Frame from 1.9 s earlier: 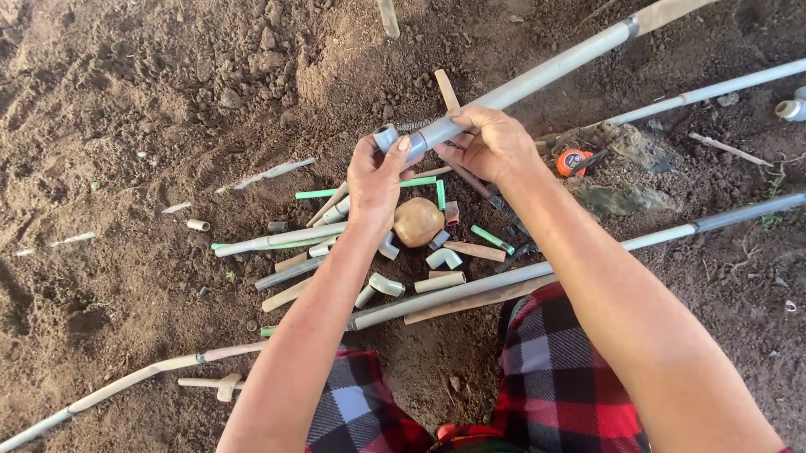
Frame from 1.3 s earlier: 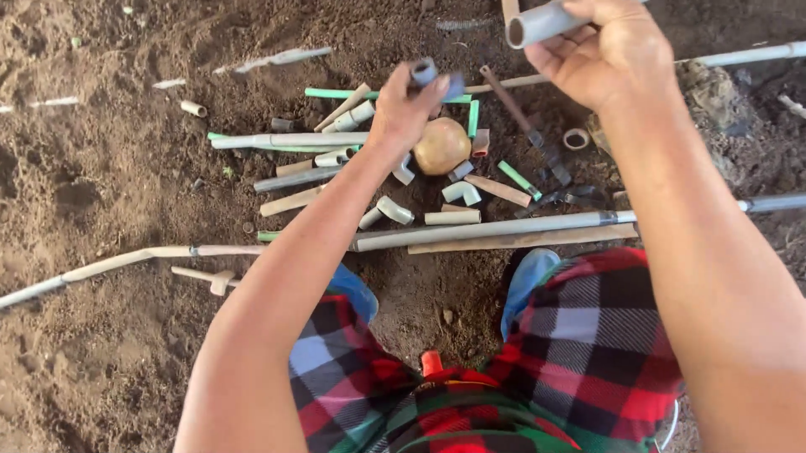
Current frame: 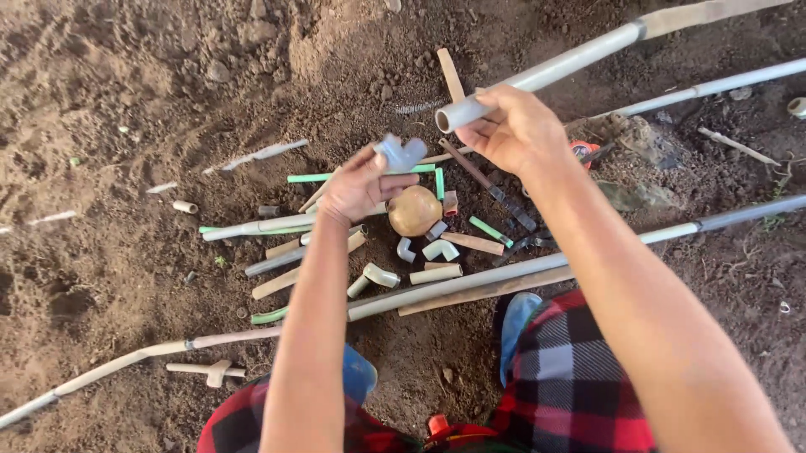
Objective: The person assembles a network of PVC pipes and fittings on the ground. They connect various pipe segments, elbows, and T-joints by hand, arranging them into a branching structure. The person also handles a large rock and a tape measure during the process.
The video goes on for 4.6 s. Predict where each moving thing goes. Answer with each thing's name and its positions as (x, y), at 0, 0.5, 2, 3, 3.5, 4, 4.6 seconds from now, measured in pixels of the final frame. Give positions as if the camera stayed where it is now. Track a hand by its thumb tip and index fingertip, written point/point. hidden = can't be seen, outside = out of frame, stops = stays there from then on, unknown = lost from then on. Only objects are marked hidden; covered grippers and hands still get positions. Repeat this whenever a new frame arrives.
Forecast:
long grey PVC pipe with beige extension: (554, 69) (570, 66) (546, 96) (505, 98) (506, 97) (482, 108) (495, 103)
grey PVC elbow fitting: (399, 154) (406, 138) (406, 118) (377, 139) (387, 136) (388, 140) (384, 143)
left hand: (385, 160)/(398, 141) (385, 139)/(402, 120) (430, 132)/(407, 108) (399, 155)/(383, 125) (409, 149)/(386, 132) (409, 150)/(386, 131) (406, 156)/(387, 132)
right hand: (475, 96)/(476, 94) (474, 94)/(481, 88) (487, 84)/(479, 96) (472, 96)/(482, 101) (476, 93)/(490, 97) (486, 96)/(495, 99) (483, 95)/(493, 99)

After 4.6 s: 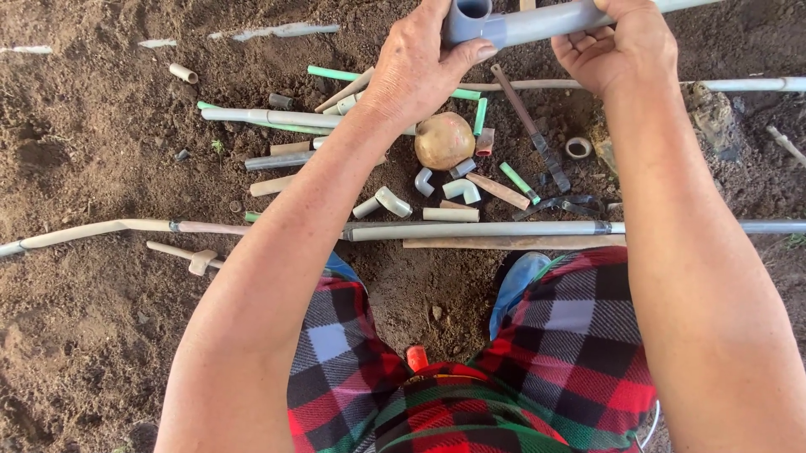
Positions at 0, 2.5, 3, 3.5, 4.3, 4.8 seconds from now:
long grey PVC pipe with beige extension: (617, 8) hidden hidden (572, 33) (552, 81) (542, 98)
grey PVC elbow fitting: (472, 21) (405, 100) (402, 152) stops
left hand: (487, 50)/(476, 10) (424, 116)/(411, 91) (431, 119)/(421, 86) (548, 44)/(535, 20) (443, 115)/(444, 101) (429, 170)/(426, 152)

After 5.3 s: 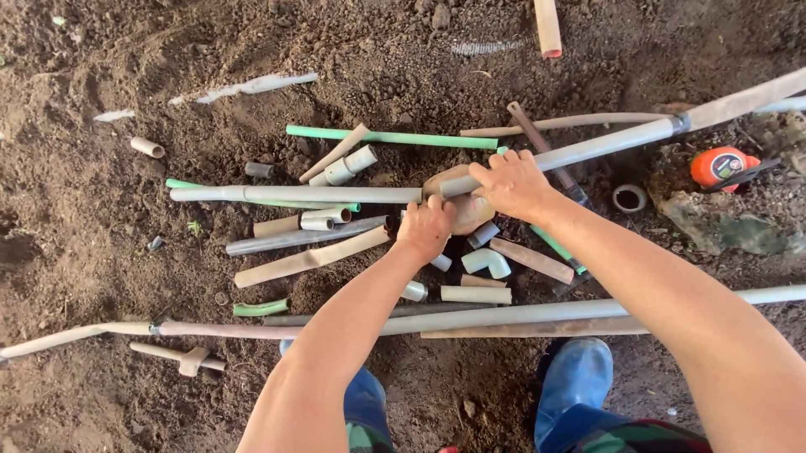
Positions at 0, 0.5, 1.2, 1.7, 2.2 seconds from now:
round tan rock: (460, 201) (458, 194) (456, 176) stops
left hand: (442, 227)/(444, 216) (451, 213)/(451, 208) (453, 207)/(452, 196) (439, 204)/(427, 184) (435, 214)/(440, 178)
right hand: (477, 195)/(471, 170) (483, 193)/(475, 168) (489, 180)/(485, 159) (496, 187)/(492, 165) (509, 193)/(487, 156)

